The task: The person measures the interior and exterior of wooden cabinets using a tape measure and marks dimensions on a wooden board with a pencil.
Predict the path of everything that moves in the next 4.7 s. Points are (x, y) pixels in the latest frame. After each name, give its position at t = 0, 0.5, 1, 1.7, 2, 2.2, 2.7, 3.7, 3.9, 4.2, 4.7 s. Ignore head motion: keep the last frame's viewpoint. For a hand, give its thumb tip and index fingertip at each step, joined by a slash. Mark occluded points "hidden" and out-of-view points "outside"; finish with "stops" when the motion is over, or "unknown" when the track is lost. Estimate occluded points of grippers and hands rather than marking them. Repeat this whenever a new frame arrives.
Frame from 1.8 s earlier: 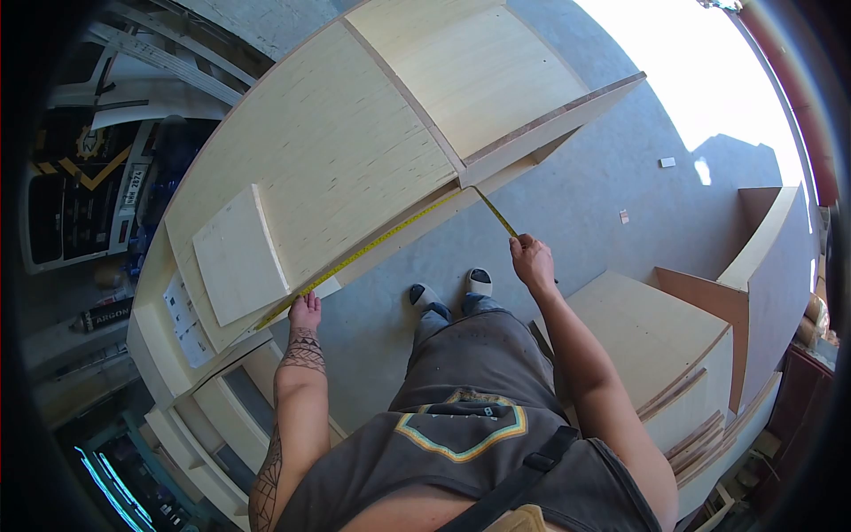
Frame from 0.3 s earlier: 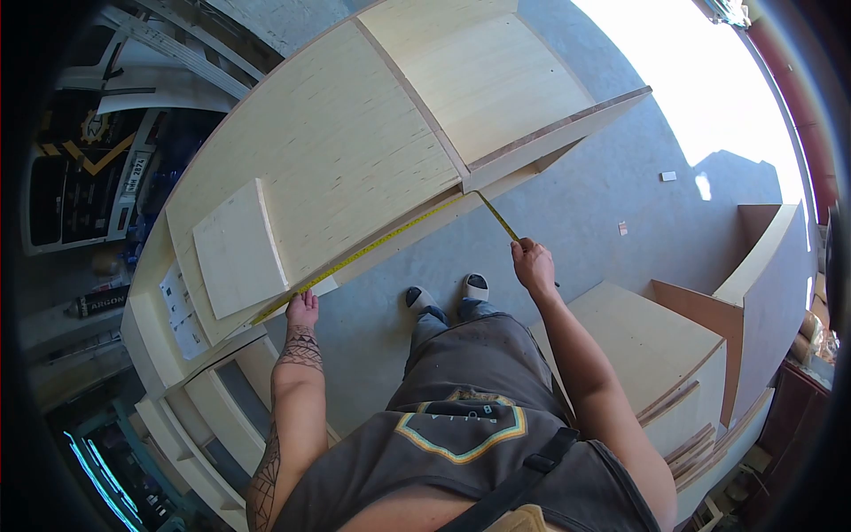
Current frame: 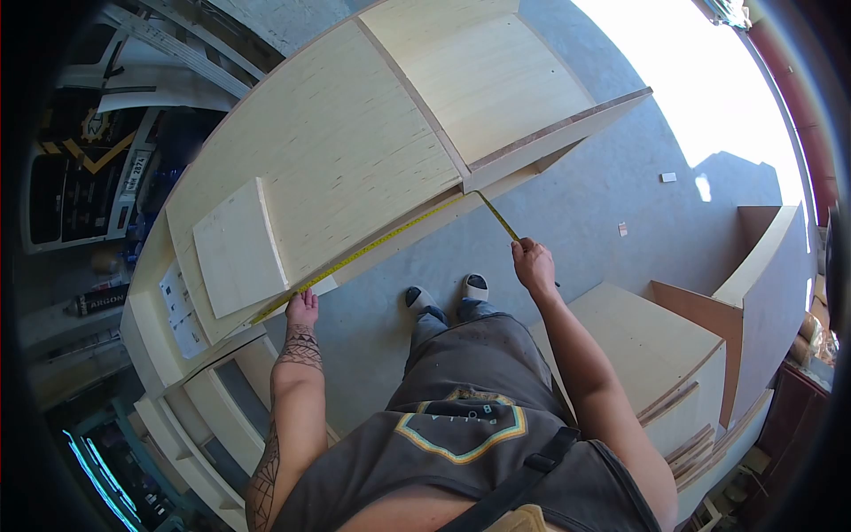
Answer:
yellow tape measure: (418, 219) (417, 220) (417, 220) (473, 285) (468, 284) (454, 278) (389, 293) (374, 301) (384, 299) stops
yellow pencil: hidden hidden hidden hidden (226, 325) (196, 281) (194, 247) (198, 245) stops
left hand: (293, 289)/(299, 286) (292, 289)/(300, 286) (293, 289)/(298, 286) (367, 319)/(380, 325) (233, 307)/(244, 303) (199, 274)/(199, 273) (197, 249)/(196, 246) (202, 248)/(201, 246) stops
right hand: (516, 243)/(518, 247) (515, 243)/(518, 247) (518, 242)/(520, 246) (518, 299)/(522, 295) (508, 304)/(513, 311) (483, 307)/(487, 316) (407, 348)/(410, 348) (384, 345)/(390, 343) (392, 340)/(397, 344) (399, 339)/(407, 345) (397, 343)/(403, 353)

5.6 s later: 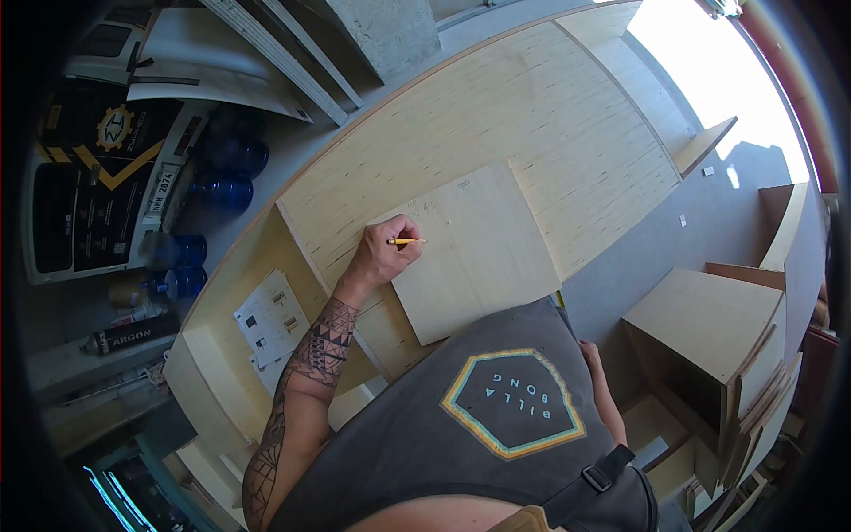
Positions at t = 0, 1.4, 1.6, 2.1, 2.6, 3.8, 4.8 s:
yellow pencil: (406, 241) (405, 242) (382, 228) (404, 233) (421, 242) (428, 239) (437, 236)
left hand: (416, 242)/(410, 239) (419, 243)/(414, 243) (401, 229)/(397, 227) (415, 228)/(409, 227) (434, 236)/(427, 233) (438, 234)/(433, 234) (448, 235)/(440, 235)
right hand: (577, 351)/(575, 360) (579, 344)/(576, 352) (579, 343)/(577, 351) (579, 342)/(577, 350) (578, 345)/(576, 351) (574, 328)/(573, 334) (580, 334)/(581, 340)

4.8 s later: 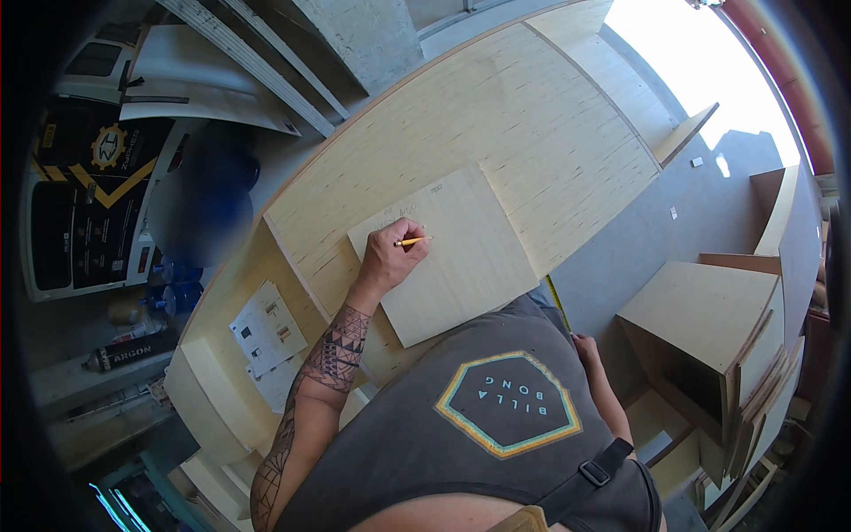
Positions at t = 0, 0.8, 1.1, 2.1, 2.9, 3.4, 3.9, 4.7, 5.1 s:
yellow tape measure: (557, 301) (606, 294) (602, 292) (619, 303) (610, 261) (613, 259) (586, 239) (610, 258) (611, 258)
yellow pencil: (412, 241) (420, 303) (574, 312) (597, 247) hidden hidden hidden hidden hidden
left hand: (423, 238)/(415, 239) (437, 279)/(437, 272) (593, 306)/(580, 295) (607, 245)/(604, 249) (607, 177)/(600, 178) (611, 174)/(604, 174) stops
right hand: (570, 332)/(572, 338) (619, 337)/(613, 340) (625, 329)/(618, 331) (601, 381)/(593, 386) (591, 336)/(579, 340) (594, 336)/(583, 339) unknown

